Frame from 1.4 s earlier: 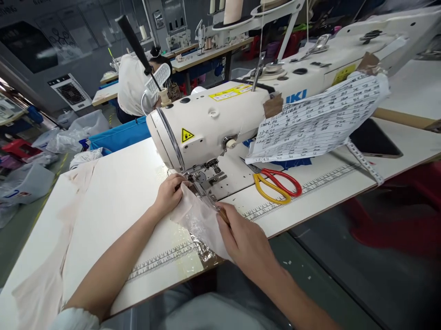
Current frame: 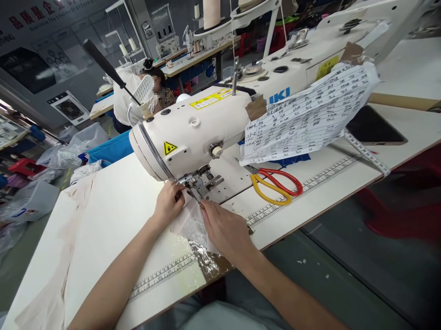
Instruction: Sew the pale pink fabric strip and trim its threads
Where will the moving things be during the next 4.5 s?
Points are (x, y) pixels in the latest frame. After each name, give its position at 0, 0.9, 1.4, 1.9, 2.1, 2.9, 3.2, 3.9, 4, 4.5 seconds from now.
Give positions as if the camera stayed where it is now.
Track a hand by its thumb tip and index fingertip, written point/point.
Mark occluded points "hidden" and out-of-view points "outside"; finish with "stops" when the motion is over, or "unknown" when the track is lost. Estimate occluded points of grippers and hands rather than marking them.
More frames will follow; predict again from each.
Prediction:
pale pink fabric strip: (193, 225) (200, 237) (210, 247) (214, 250) (213, 248) (211, 245) (207, 242) (192, 229) (193, 229) (200, 221)
wooden-handled awl: hidden (220, 232) (243, 253) (239, 249) (232, 245) (220, 237) (215, 232) (207, 229) (209, 232) (228, 230)
left hand: (179, 195)/(185, 190) (180, 200)/(192, 198) (187, 209)/(194, 197) (188, 211)/(193, 196) (191, 213)/(194, 197) (197, 222)/(199, 202) (197, 222)/(198, 203) (182, 206)/(187, 194) (185, 209)/(190, 197) (197, 219)/(196, 202)
right hand: (204, 210)/(202, 204) (223, 232)/(216, 227) (250, 261)/(238, 249) (244, 254)/(233, 243) (241, 249)/(230, 239) (228, 240)/(218, 234) (224, 235)/(214, 231) (213, 233)/(206, 229) (215, 237)/(208, 232) (232, 236)/(226, 230)

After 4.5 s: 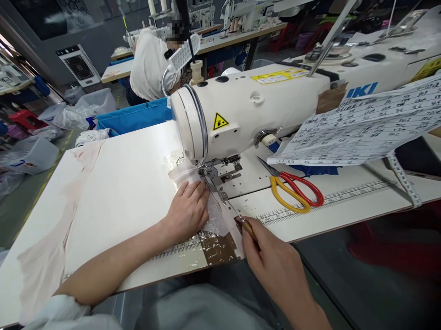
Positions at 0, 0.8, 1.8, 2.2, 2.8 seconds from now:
pale pink fabric strip: (212, 209) (195, 182) (180, 165) (178, 161) (177, 157)
wooden-handled awl: (243, 223) (250, 223) (239, 222) (212, 216) hidden
left hand: (209, 206)/(210, 189) (211, 209)/(212, 191) (206, 198)/(206, 184) (202, 194)/(205, 184) (199, 191)/(204, 182)
right hand: (248, 230)/(240, 222) (252, 227)/(244, 220) (233, 221)/(228, 210) (208, 211)/(203, 202) (206, 207)/(202, 196)

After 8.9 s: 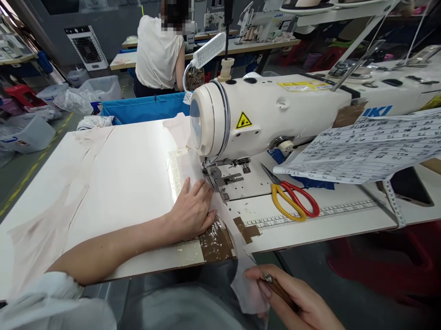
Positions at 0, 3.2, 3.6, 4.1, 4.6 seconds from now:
pale pink fabric strip: (241, 261) (224, 256) (219, 237) (217, 234) (217, 234)
wooden-handled awl: (272, 282) (243, 260) (225, 203) hidden hidden
left hand: (217, 210)/(213, 191) (204, 177)/(204, 179) (209, 177)/(205, 182) (208, 177)/(206, 181) (207, 177)/(206, 178)
right hand: (257, 277)/(243, 274) (245, 261)/(226, 240) (229, 207)/(222, 196) (226, 202)/(219, 193) (225, 201)/(218, 190)

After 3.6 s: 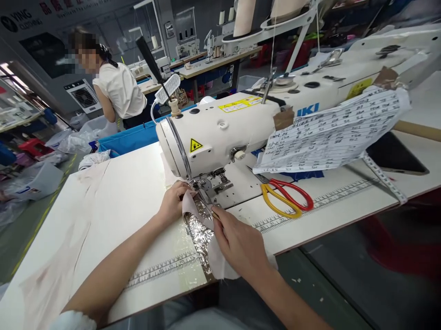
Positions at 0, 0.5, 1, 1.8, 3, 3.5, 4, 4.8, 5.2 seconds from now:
pale pink fabric strip: (216, 252) (213, 249) (214, 250) (214, 251) (255, 288) (252, 284) (232, 281) (219, 255) (215, 250)
wooden-handled awl: (215, 215) hidden hidden hidden hidden hidden hidden (239, 241) (232, 236)
left hand: (196, 193)/(195, 198) (196, 192)/(195, 197) (196, 193)/(195, 193) (195, 192)/(191, 195) (195, 208)/(203, 200) (193, 207)/(202, 199) (191, 210)/(200, 198) (190, 203)/(200, 197) (194, 205)/(202, 202)

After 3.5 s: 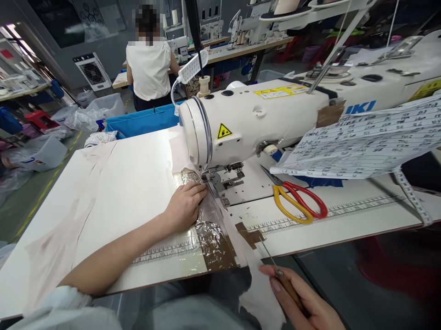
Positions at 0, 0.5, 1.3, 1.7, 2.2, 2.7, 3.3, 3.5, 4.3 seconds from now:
pale pink fabric strip: (255, 280) (234, 274) (224, 247) (220, 242) (218, 239) (212, 236) (198, 243) (207, 241) (206, 220)
wooden-handled awl: hidden hidden (247, 237) (240, 231) (232, 220) (229, 216) (210, 241) (223, 238) hidden
left hand: (201, 198)/(210, 192) (199, 200)/(209, 190) (198, 194)/(208, 189) (202, 196)/(210, 194) (201, 198)/(208, 190) (202, 199)/(206, 189) (205, 190)/(203, 191) (202, 183)/(201, 186) (201, 183)/(204, 186)

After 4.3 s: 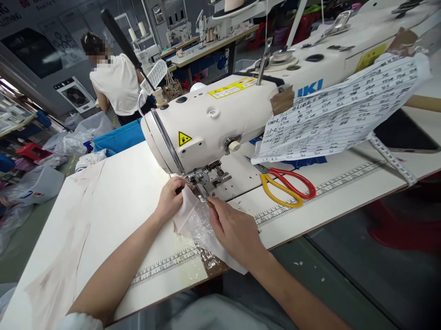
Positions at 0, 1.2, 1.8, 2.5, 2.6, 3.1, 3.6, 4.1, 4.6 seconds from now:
pale pink fabric strip: (198, 225) (198, 225) (197, 223) (197, 223) (196, 223) (198, 226) (213, 245) (216, 249) (214, 243)
wooden-handled awl: hidden hidden hidden hidden hidden hidden (238, 260) (242, 257) (233, 243)
left hand: (189, 188)/(192, 190) (189, 188)/(191, 188) (190, 187)/(188, 190) (189, 187)/(191, 190) (190, 186)/(189, 190) (187, 188)/(193, 191) (192, 198)/(200, 196) (191, 207)/(200, 194) (197, 210)/(199, 193)
right hand: (212, 207)/(207, 199) (211, 209)/(207, 200) (212, 208)/(208, 199) (213, 209)/(209, 198) (213, 209)/(208, 199) (214, 208)/(208, 199) (249, 264)/(233, 254) (250, 265)/(236, 249) (242, 250)/(229, 237)

